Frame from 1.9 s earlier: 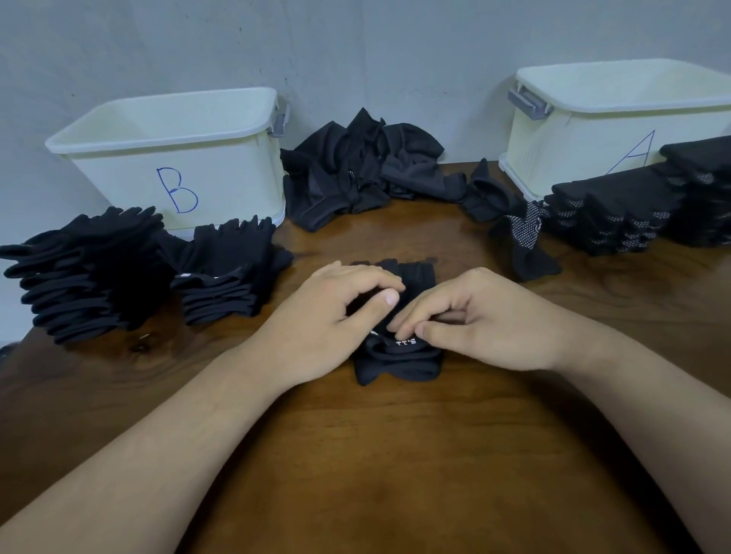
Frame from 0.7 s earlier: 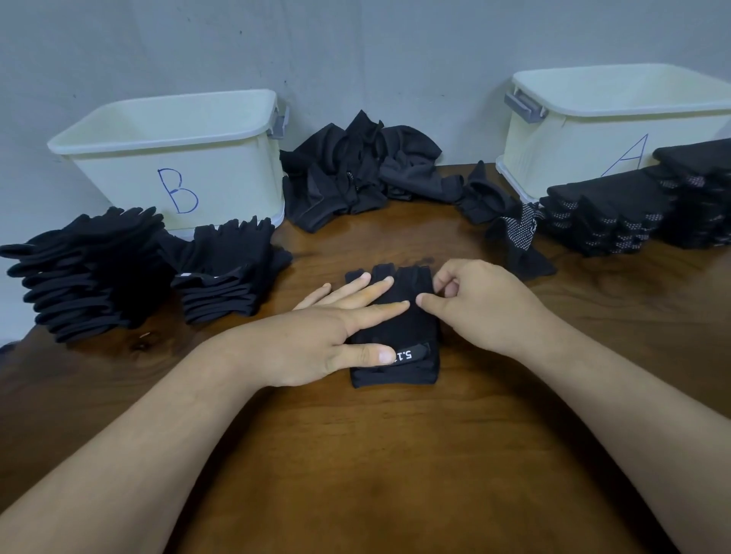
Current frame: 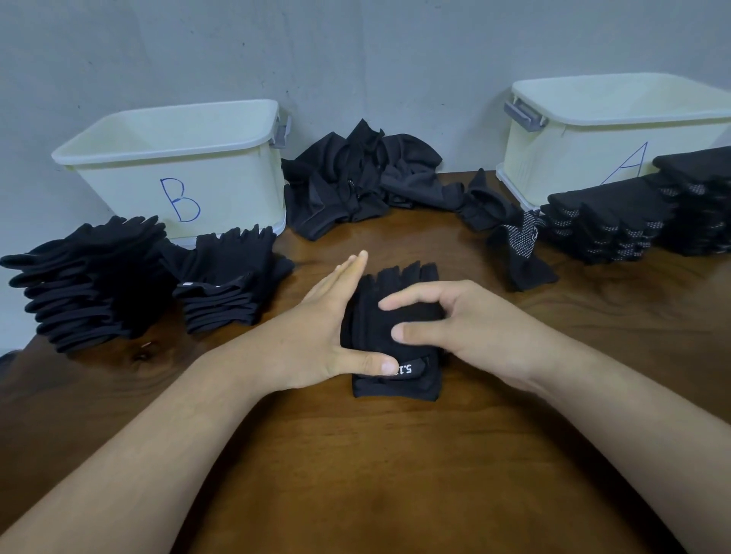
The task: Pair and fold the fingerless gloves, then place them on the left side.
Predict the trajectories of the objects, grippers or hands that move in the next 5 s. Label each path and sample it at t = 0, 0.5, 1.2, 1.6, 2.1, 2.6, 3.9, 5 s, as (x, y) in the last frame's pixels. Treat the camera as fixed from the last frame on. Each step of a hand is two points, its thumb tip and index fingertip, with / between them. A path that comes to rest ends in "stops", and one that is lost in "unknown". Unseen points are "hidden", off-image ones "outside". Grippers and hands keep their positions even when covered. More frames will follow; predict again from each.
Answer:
pair of black fingerless gloves with 5.11 logo: (395, 331) (431, 243) (419, 250) (408, 250) (278, 184) (212, 215) (234, 245) (218, 245)
left hand: (400, 370)/(367, 249) (339, 239)/(352, 260) (384, 275)/(375, 252) (385, 284)/(392, 228) (255, 233)/(247, 145) (172, 230)/(192, 180) (212, 257)/(222, 224) (291, 263)/(316, 247)
right hand: (392, 331)/(377, 300) (424, 282)/(439, 200) (417, 290)/(433, 204) (412, 297)/(418, 218) (298, 223)/(305, 146) (223, 224)/(244, 188) (260, 234)/(258, 221) (357, 280)/(342, 271)

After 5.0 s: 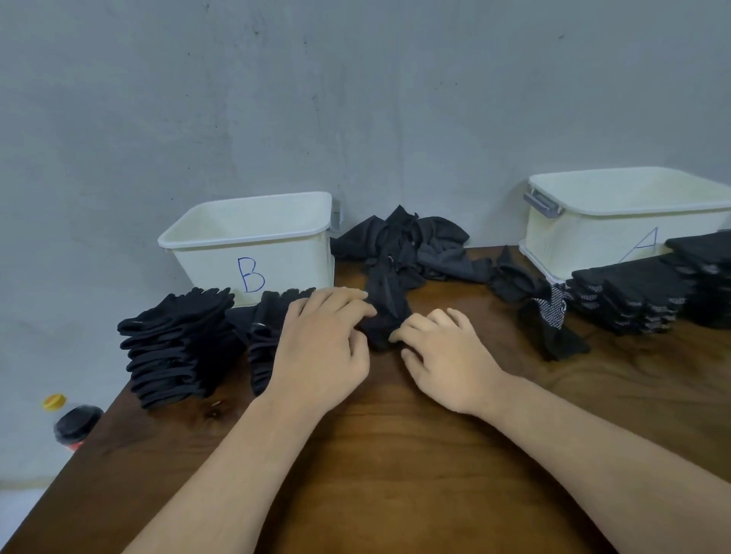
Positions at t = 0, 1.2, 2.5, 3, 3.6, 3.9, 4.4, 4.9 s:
black fingerless glove with seamed palm: (386, 303) (434, 363) (427, 378) stops
black fingerless glove with 5.11 logo: hidden hidden hidden hidden (382, 235) (379, 234) (364, 210) (417, 188)
black fingerless glove: hidden (451, 234) (433, 231) (444, 222) (467, 271) stops
left hand: (352, 332)/(371, 318) (429, 385)/(459, 358) (428, 365)/(435, 342) (427, 366)/(435, 342) (422, 361)/(430, 339) (425, 361)/(432, 339) (423, 362)/(429, 340) (426, 366)/(434, 346)
right hand: (404, 347)/(389, 338) (475, 320)/(463, 297) (432, 251)/(416, 231) (448, 189)/(454, 188) (463, 222)/(434, 218) (407, 236)/(390, 229) (387, 192)/(380, 181) (429, 155)/(424, 146)

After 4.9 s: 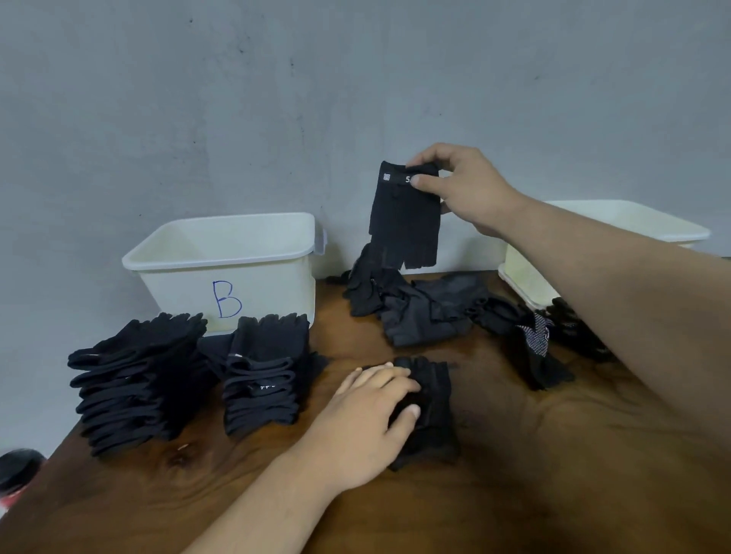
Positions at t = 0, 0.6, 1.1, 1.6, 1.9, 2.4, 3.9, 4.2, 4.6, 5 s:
black fingerless glove with 5.11 logo: (407, 215) (369, 303) (372, 344) (385, 360) (379, 361) (384, 364) (411, 332) (415, 351) (432, 398) (430, 396)
left hand: (417, 400)/(423, 377) (364, 324)/(345, 288) (343, 312)/(355, 302) (347, 308)/(355, 300) (351, 308)/(362, 306) (350, 311)/(362, 312) (337, 368)/(357, 339) (357, 376)/(382, 321) (418, 413)/(426, 386) (420, 427)/(427, 395)
right hand: (417, 182)/(413, 173) (354, 297)/(345, 283) (370, 293)/(374, 271) (376, 294)/(378, 318) (378, 294)/(381, 319) (379, 304)/(386, 320) (425, 297)/(419, 302) (430, 347)/(424, 346) (448, 415)/(438, 365) (463, 378)/(455, 357)

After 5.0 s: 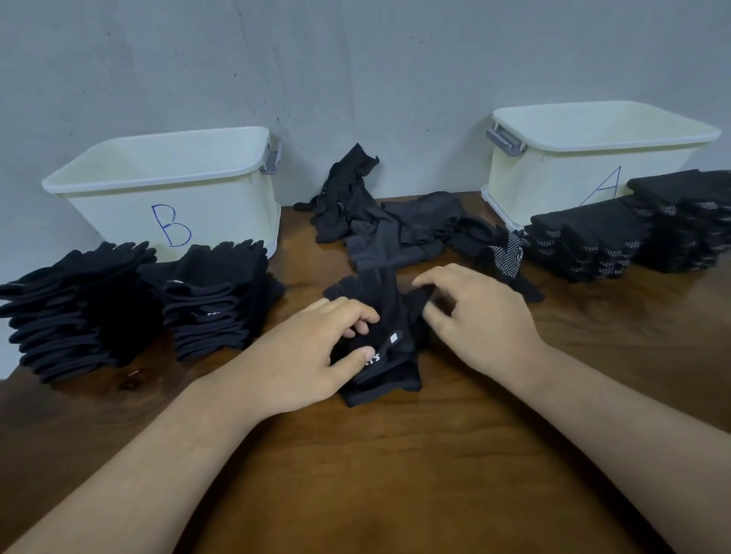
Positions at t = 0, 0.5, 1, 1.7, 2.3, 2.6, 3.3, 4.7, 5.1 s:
left hand: (370, 349)/(381, 317) (327, 344)/(342, 317) (362, 354)/(347, 283) (362, 349)/(362, 296) (346, 351)/(370, 344) (377, 334)/(361, 357) (381, 339)/(400, 315) (365, 343)/(363, 282) (359, 302)/(374, 301)
right hand: (421, 299)/(414, 279) (419, 329)/(381, 313) (391, 338)/(383, 322) (396, 345)/(380, 338) (434, 285)/(411, 272) (432, 310)/(424, 303) (436, 302)/(434, 308) (399, 337)/(378, 327) (420, 297)/(401, 282)

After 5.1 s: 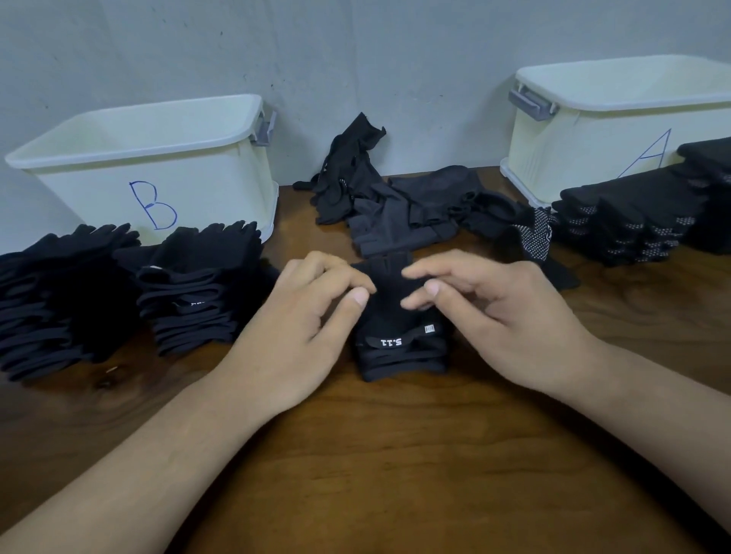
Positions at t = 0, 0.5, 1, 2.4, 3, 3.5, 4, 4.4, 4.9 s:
black fingerless glove with seamed palm: (402, 364) (408, 368) (415, 367) (390, 330) (221, 247) (134, 240) (168, 259) (180, 262) hidden
black fingerless glove with 5.11 logo: (394, 306) (402, 312) (398, 308) (378, 249) (251, 160) (184, 195) (207, 221) (215, 226) (218, 227)
left hand: (362, 290)/(379, 289) (395, 342)/(407, 312) (401, 342)/(417, 299) (367, 303)/(353, 213) (214, 206)/(166, 87) (100, 200)/(103, 153) (124, 225)/(147, 188) (129, 233)/(156, 202) (152, 204)/(173, 196)
right hand: (433, 284)/(411, 266) (421, 343)/(407, 293) (418, 292)/(434, 273) (417, 293)/(417, 239) (279, 201)/(272, 123) (193, 201)/(191, 174) (215, 232)/(215, 209) (225, 236)/(222, 216) (263, 204)/(256, 191)

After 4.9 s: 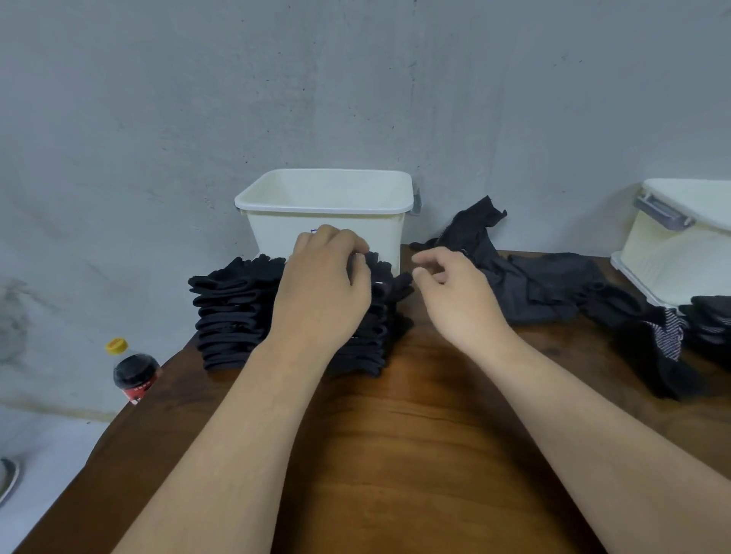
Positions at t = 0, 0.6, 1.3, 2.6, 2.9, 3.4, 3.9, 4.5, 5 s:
black fingerless glove with grey palm: (525, 295) (525, 295) (535, 311) (548, 395) (545, 410) stops
black fingerless glove: hidden hidden hidden (512, 243) (512, 243) (485, 238) (598, 211) (621, 317) (644, 359)
left hand: (354, 255)/(365, 251) (500, 357)/(489, 365) (546, 345)/(532, 325) (587, 415)/(586, 381) (531, 336)/(540, 340) (489, 322)/(493, 324) (493, 323)/(486, 305) (539, 333)/(535, 337) (544, 326)/(542, 329)
right hand: (422, 265)/(413, 253) (594, 380)/(566, 345) (605, 355)/(594, 321) (615, 342)/(605, 321) (594, 315)/(590, 289) (484, 269)/(484, 250) (602, 182)/(591, 163) (604, 316)/(605, 260) (621, 287)/(603, 314)

